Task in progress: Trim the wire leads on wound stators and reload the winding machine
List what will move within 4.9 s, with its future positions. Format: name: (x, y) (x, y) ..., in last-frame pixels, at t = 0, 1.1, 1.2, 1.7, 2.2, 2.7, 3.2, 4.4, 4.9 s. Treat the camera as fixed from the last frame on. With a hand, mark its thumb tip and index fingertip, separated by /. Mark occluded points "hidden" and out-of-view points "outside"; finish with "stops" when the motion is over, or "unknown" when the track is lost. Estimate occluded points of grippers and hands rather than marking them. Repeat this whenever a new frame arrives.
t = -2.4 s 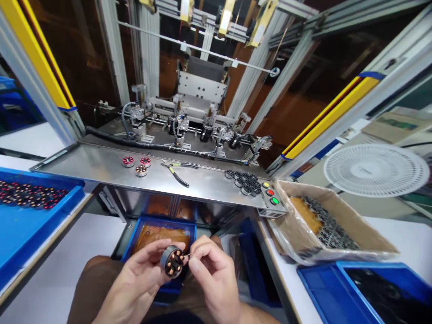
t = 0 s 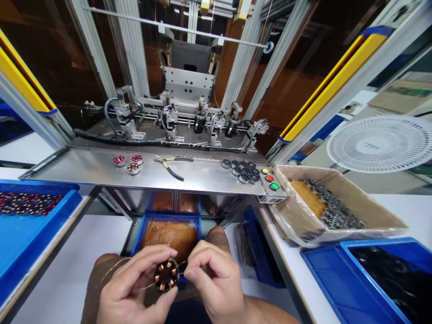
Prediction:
copper-wound stator: (166, 274) (163, 283) (165, 285) (167, 273) (168, 265) (170, 257) (172, 266) (175, 267) (177, 275)
left hand: (175, 276)/(170, 258) (178, 295)/(171, 262) (176, 299)/(170, 262) (179, 280)/(167, 258) (177, 287)/(164, 242) (166, 262)/(177, 253) (152, 287)/(151, 264) (176, 273)/(164, 255) (169, 256)/(186, 275)
right hand: (187, 269)/(188, 279) (174, 316)/(168, 276) (172, 316)/(170, 293) (182, 284)/(178, 279) (186, 271)/(180, 273) (188, 260)/(184, 265) (189, 262)/(186, 268) (187, 253)/(188, 265) (193, 281)/(183, 279)

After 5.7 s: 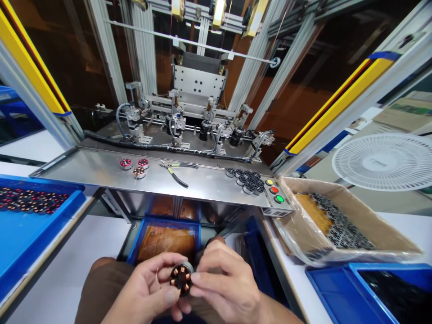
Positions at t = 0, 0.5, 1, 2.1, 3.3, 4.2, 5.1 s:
copper-wound stator: (182, 278) (175, 306) (164, 318) (181, 268) (187, 270) (179, 268) (140, 263)
left hand: (183, 289)/(187, 263) (166, 277)/(187, 298) (146, 286)/(171, 284) (180, 283)/(172, 259) (178, 297)/(174, 240) (172, 277)/(180, 258) (137, 272)/(139, 251)
right hand: (194, 294)/(190, 282) (188, 300)/(185, 306) unknown

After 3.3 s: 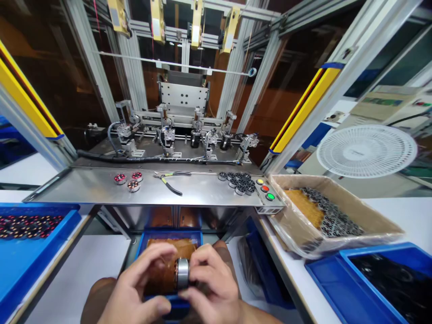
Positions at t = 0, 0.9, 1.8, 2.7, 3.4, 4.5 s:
copper-wound stator: (182, 274) (175, 273) (137, 273) (125, 272) (146, 266) (144, 271)
green-and-black cutting pliers: (167, 180) (167, 180) (166, 180) (192, 177) (178, 303) (174, 304)
left hand: (174, 299)/(169, 247) (170, 284)/(175, 263) (135, 281)/(136, 261) (123, 285)/(124, 257) (146, 276)/(145, 252) (139, 283)/(141, 271)
right hand: (181, 295)/(184, 286) (202, 277)/(201, 272) (169, 197)/(171, 176) (193, 184)/(188, 180) outside/(162, 280) outside/(164, 283)

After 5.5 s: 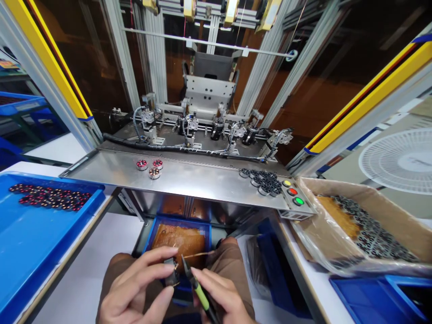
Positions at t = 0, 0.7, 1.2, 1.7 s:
green-and-black cutting pliers: (200, 292) hidden hidden (198, 301)
left hand: (163, 283)/(171, 273) (160, 279)/(170, 265) stops

